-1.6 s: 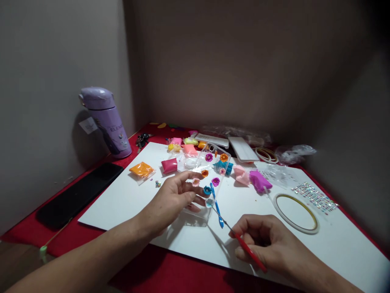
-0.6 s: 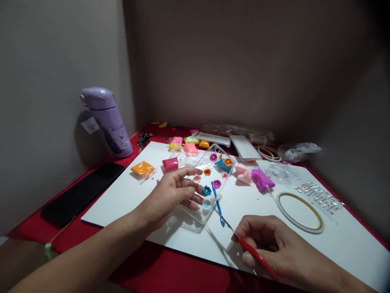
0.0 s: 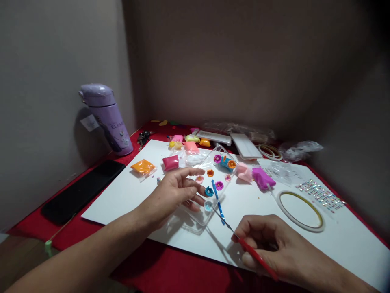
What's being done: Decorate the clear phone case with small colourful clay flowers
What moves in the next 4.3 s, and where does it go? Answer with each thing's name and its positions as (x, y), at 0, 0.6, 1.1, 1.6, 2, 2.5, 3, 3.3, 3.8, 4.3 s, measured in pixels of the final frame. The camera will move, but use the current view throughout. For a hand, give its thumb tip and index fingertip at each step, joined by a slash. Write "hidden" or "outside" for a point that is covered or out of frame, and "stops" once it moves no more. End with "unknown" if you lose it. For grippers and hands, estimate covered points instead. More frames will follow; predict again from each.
clear phone case with clay flowers: (209, 186) (210, 187) (211, 188) (208, 188) (213, 192) (214, 195) (215, 198) (216, 200) (213, 192) (214, 194)
red-handled scissors: (245, 244) (244, 244) (245, 244) (247, 245) (248, 250) (245, 251) (245, 252) (245, 252) (259, 258) (264, 246)
left hand: (206, 191)/(206, 173) (205, 191)/(206, 173) (204, 192)/(206, 174) (203, 189)/(203, 177) (207, 189)/(207, 176) (208, 191)/(208, 177) (209, 193)/(209, 176) (211, 196)/(211, 179) (205, 183)/(200, 176) (205, 189)/(203, 177)
right hand: (238, 258)/(246, 255) (240, 260)/(245, 256) (240, 258)/(244, 257) (241, 257)/(246, 255) (244, 265)/(244, 260) (242, 265)/(243, 263) (242, 267)/(243, 269) (242, 266)/(244, 270) (259, 278)/(253, 254) (261, 265)/(257, 242)

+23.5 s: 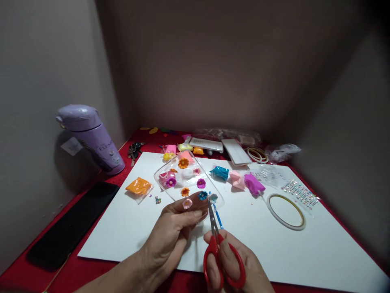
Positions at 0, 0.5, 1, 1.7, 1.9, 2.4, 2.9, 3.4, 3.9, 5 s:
clear phone case with clay flowers: (191, 185) (192, 184) (192, 184) (193, 182) (187, 177) (183, 174) (190, 179) (204, 193) (203, 197) (204, 196)
blue plastic sculpting tool: (218, 215) (218, 215) (218, 215) (218, 215) (218, 215) (221, 208) (270, 229) (255, 245) (254, 254) (247, 251)
left hand: (208, 213)/(209, 198) (206, 210)/(203, 196) (205, 207)/(199, 194) (203, 207)/(197, 193) (197, 201)/(192, 188) (192, 195)/(188, 182) (197, 196)/(192, 185) (207, 211)/(204, 197) (208, 213)/(204, 200) (208, 211)/(205, 201)

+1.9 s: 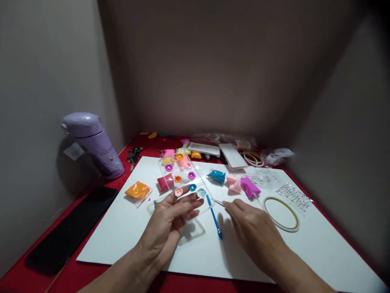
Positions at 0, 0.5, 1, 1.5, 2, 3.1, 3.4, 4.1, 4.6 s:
clear phone case with clay flowers: (185, 180) (181, 178) (188, 182) (201, 196) (200, 199) stops
blue plastic sculpting tool: (214, 217) (217, 210) (257, 226) (244, 241) (244, 249) (238, 246) (240, 245) (241, 244) (235, 249)
left hand: (194, 203)/(190, 191) (189, 198)/(186, 185) (194, 199)/(189, 188) (203, 213)/(201, 200) (205, 215)/(201, 202) stops
right hand: (237, 215)/(227, 215) (230, 220)/(223, 222) (242, 226)/(239, 220) (239, 240)/(231, 235) (238, 237)/(227, 234) (235, 238)/(222, 232) (234, 237)/(222, 231) (235, 237)/(224, 231) (234, 241)/(223, 239)

